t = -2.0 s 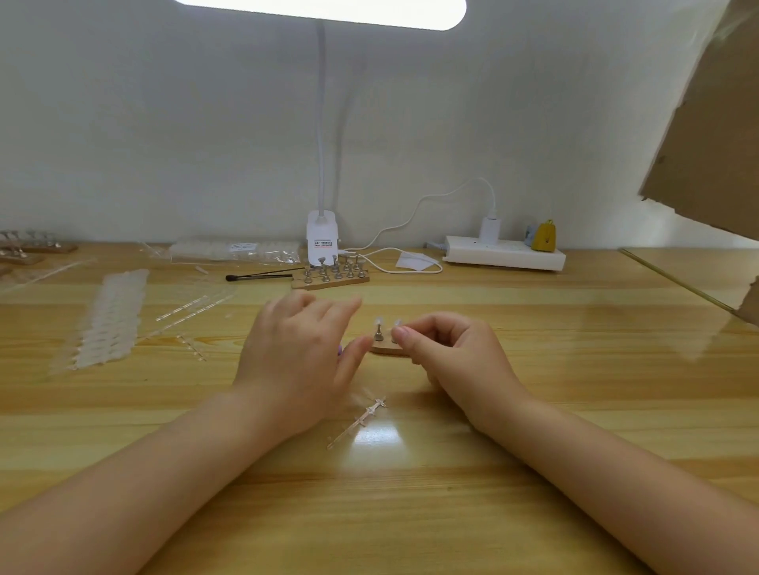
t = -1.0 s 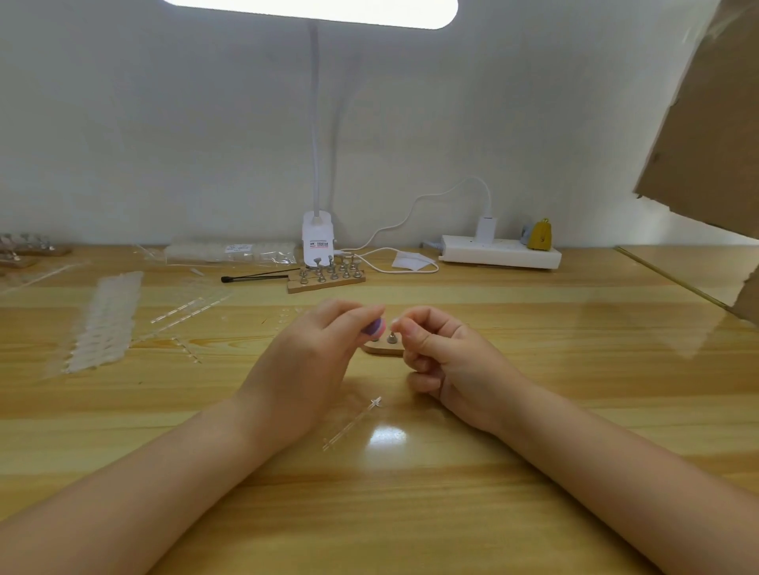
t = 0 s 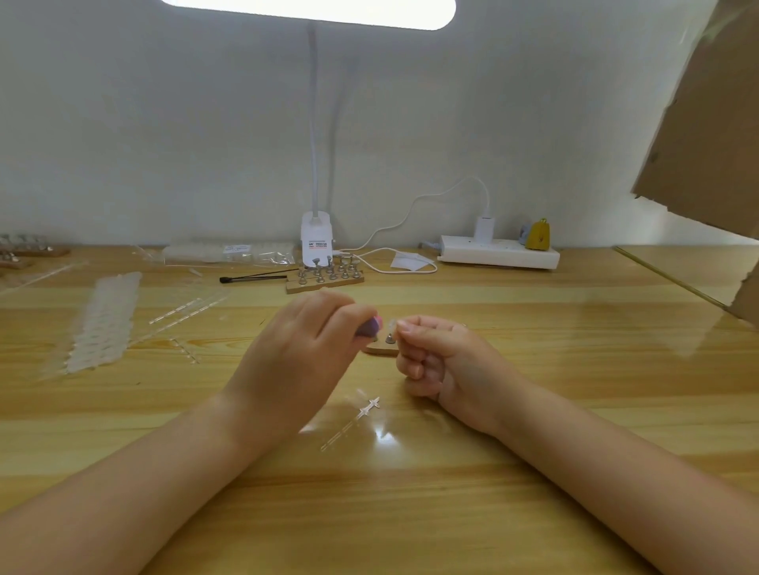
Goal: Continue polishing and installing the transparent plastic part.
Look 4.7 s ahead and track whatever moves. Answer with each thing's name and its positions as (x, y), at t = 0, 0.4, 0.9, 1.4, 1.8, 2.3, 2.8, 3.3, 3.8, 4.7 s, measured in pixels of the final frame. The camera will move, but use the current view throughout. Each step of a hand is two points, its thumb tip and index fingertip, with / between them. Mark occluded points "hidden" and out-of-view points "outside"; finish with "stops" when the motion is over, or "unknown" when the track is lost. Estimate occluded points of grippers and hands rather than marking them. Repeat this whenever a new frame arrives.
purple and pink nail buffer block: (369, 327) (385, 331) (373, 330) (369, 327) (368, 328) (365, 322) (375, 327) (366, 334) (387, 339) (382, 325)
clear plastic nail tip: (395, 324) (394, 324) (394, 325) (391, 332) (388, 337) (377, 338) (381, 336) (385, 334) hidden hidden
left hand: (366, 326)/(371, 308) (385, 331)/(390, 304) (372, 332)/(376, 304) (370, 333)/(373, 307) (367, 333)/(374, 306) (363, 329)/(369, 299) (370, 330)/(378, 302) (364, 332)/(372, 303) (382, 338)/(387, 316) (377, 331)/(385, 302)
right hand: (394, 332)/(395, 339) (395, 333)/(395, 335) (398, 328)/(401, 329) (412, 318)/(409, 333) (386, 342)/(389, 332) (378, 344)/(375, 346) (388, 335)/(385, 342) stops

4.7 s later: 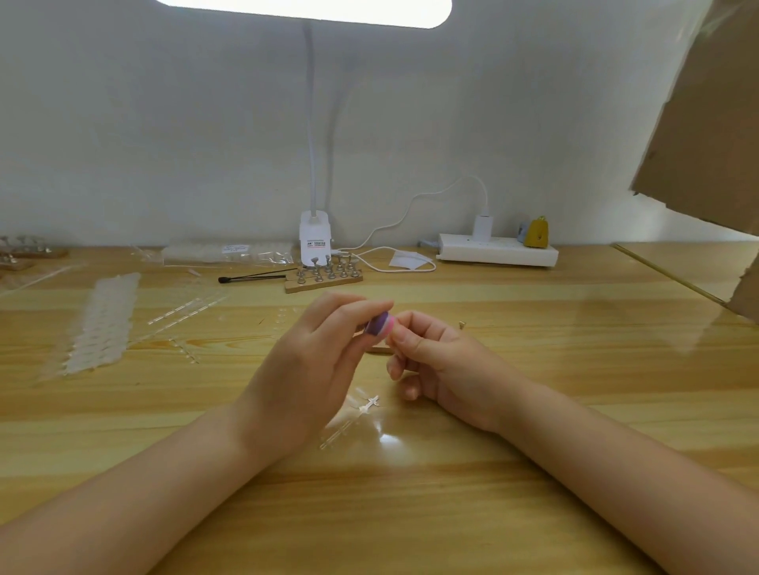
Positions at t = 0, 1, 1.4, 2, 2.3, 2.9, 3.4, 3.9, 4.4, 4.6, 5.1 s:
purple and pink nail buffer block: (379, 324) (368, 331) (358, 325) (355, 326) (358, 325) (357, 324) (396, 340) (362, 319) (343, 342) (333, 356) (333, 356)
left hand: (375, 330)/(383, 301) (365, 333)/(366, 313) (363, 330)/(365, 306) (355, 331)/(360, 308) (360, 328)/(361, 303) (361, 329)/(360, 307) (392, 341)/(397, 318) (367, 322)/(364, 303) (347, 339)/(344, 325) (382, 341)/(381, 313) (385, 346)/(385, 326)
right hand: (389, 333)/(382, 339) (392, 330)/(388, 337) (391, 329)/(386, 338) (393, 330)/(392, 333) (391, 331)/(389, 335) (394, 331)/(391, 335) (394, 332)/(393, 339) (395, 333)/(394, 338) (391, 325)/(387, 342) (388, 327)/(383, 346) (389, 312)/(383, 337)

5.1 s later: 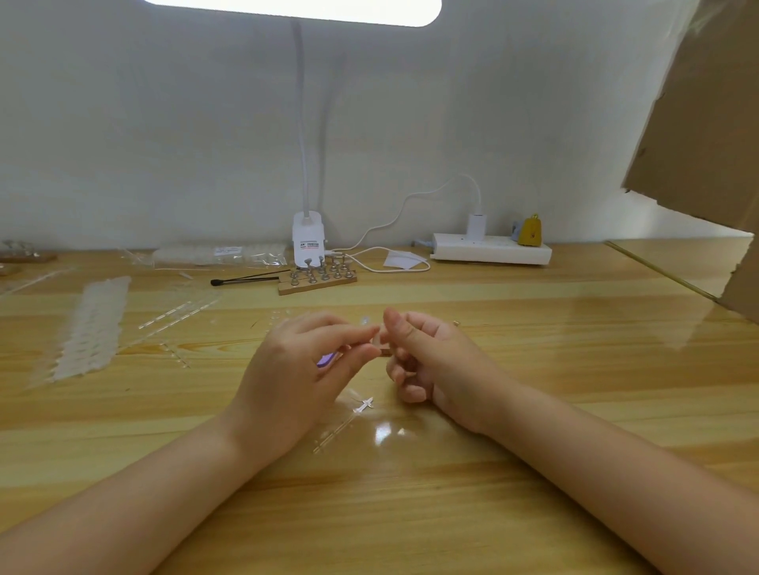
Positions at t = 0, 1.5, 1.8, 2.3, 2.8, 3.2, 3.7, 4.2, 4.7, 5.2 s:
clear plastic nail tip: (376, 338) (368, 339) (368, 338) (368, 338) (369, 338) (369, 341) (373, 336) (396, 322) (417, 309) (405, 328)
small metal nail tip holder peg: hidden (400, 331) (381, 339) (374, 342) (374, 343) (374, 344) (390, 335) (405, 327) (419, 319) (406, 335)
left hand: (379, 348)/(379, 327) (370, 346)/(369, 334) (368, 344)/(366, 332) (367, 343)/(365, 328) (370, 343)/(367, 333) (374, 349)/(373, 331) (376, 341)/(375, 340) (369, 356)/(370, 363) (349, 322)/(360, 347) (356, 327)/(368, 349)
right hand: (382, 313)/(376, 338) (398, 331)/(395, 333) (384, 344)/(381, 343) (375, 349)/(365, 341) (376, 345)/(365, 338) (377, 349)/(368, 344) (382, 344)/(375, 341) (382, 356)/(375, 354) (414, 320)/(411, 325) (398, 331)/(401, 341)

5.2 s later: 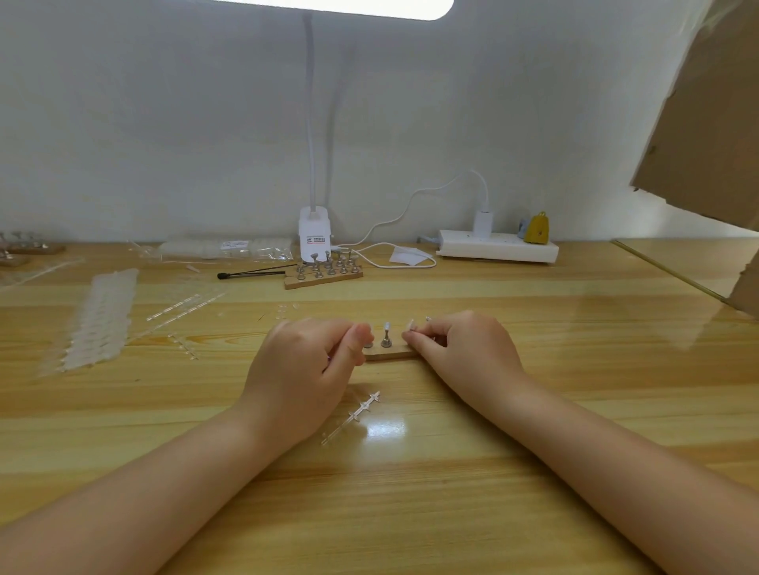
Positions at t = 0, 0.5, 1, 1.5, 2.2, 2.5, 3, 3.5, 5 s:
purple and pink nail buffer block: (334, 353) (334, 353) (334, 353) (334, 353) (334, 353) (334, 353) (334, 353) (334, 353) (386, 322)
clear plastic nail tip: hidden hidden hidden hidden hidden (357, 315) (373, 343) (378, 339) hidden
clear plastic sprue of nail tips: (352, 416) (372, 397) (341, 372) (370, 352) (379, 350) (369, 378) (361, 391) stops
left hand: (364, 321)/(375, 343) (380, 383)/(354, 377) (373, 341)/(372, 334) (369, 332)/(377, 311) (373, 342)/(371, 337) (354, 319)/(348, 312) (382, 351)/(363, 334) (371, 344)/(375, 334) (383, 328)/(378, 310)
right hand: (405, 326)/(407, 337) (409, 329)/(407, 336) (401, 324)/(419, 363) (375, 347)/(381, 359) (381, 335)/(389, 356) (365, 362)/(386, 378) (379, 339)/(370, 328) (379, 345)/(368, 347) (395, 324)/(392, 329)

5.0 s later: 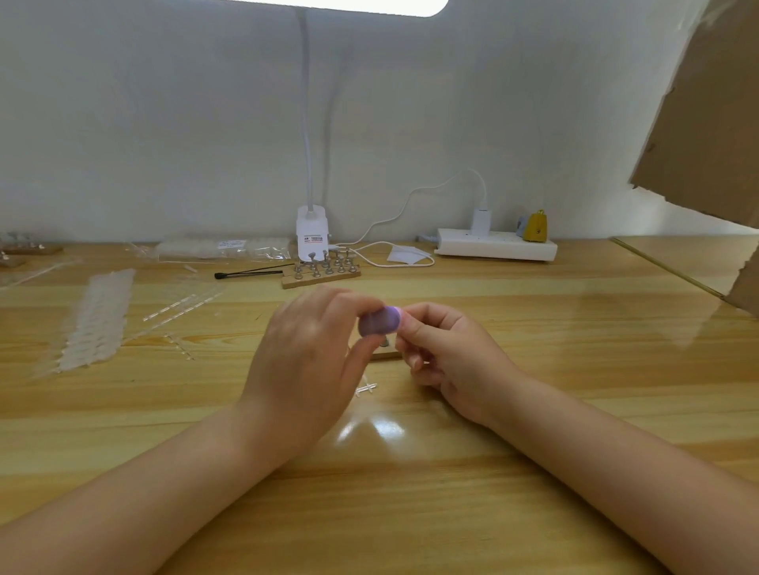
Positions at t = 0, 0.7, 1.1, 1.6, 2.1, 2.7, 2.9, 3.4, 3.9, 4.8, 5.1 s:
purple and pink nail buffer block: (379, 321) (382, 319) (400, 332) (366, 318) (392, 333) (393, 325) (369, 319) (376, 323) (379, 313) (391, 325) (359, 314)
left hand: (379, 327)/(374, 309) (368, 324)/(385, 293) (376, 334)/(400, 301) (359, 325)/(373, 294) (379, 335)/(394, 308) (378, 325)/(393, 297) (364, 327)/(375, 297) (373, 332)/(383, 302) (372, 323)/(383, 289) (379, 326)/(387, 302) (357, 323)/(361, 293)

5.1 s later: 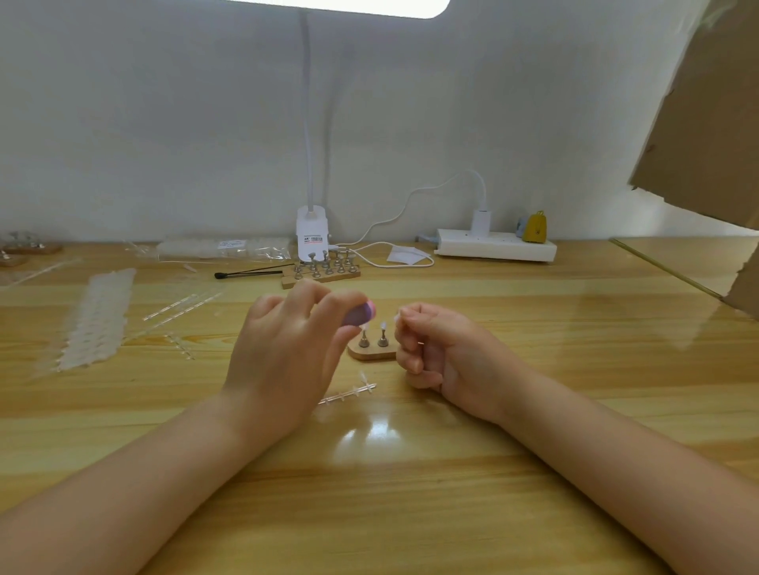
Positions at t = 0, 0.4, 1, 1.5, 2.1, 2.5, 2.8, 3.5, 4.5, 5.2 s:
purple and pink nail buffer block: (359, 314) (361, 317) (368, 322) (376, 328) (366, 324) (369, 317) (371, 316) (388, 334) (367, 326) (383, 328)
clear plastic nail tip: (397, 315) (386, 332) (382, 331) (389, 324) (387, 326) (386, 326) (388, 322) hidden (389, 324) hidden
left hand: (357, 323)/(361, 293) (362, 329)/(365, 298) (370, 329)/(368, 305) (369, 328)/(381, 308) (357, 330)/(373, 306) (359, 321)/(373, 295) (364, 325)/(375, 295) (377, 335)/(391, 305) (366, 333)/(379, 306) (374, 333)/(389, 305)
right hand: (399, 320)/(400, 332) (388, 341)/(395, 332) (385, 334)/(378, 338) (389, 328)/(384, 334) (392, 329)/(386, 336) (386, 330)/(381, 336) (387, 329)/(384, 334) (390, 328)/(384, 336) (393, 326)/(391, 331) (382, 327)/(385, 340)

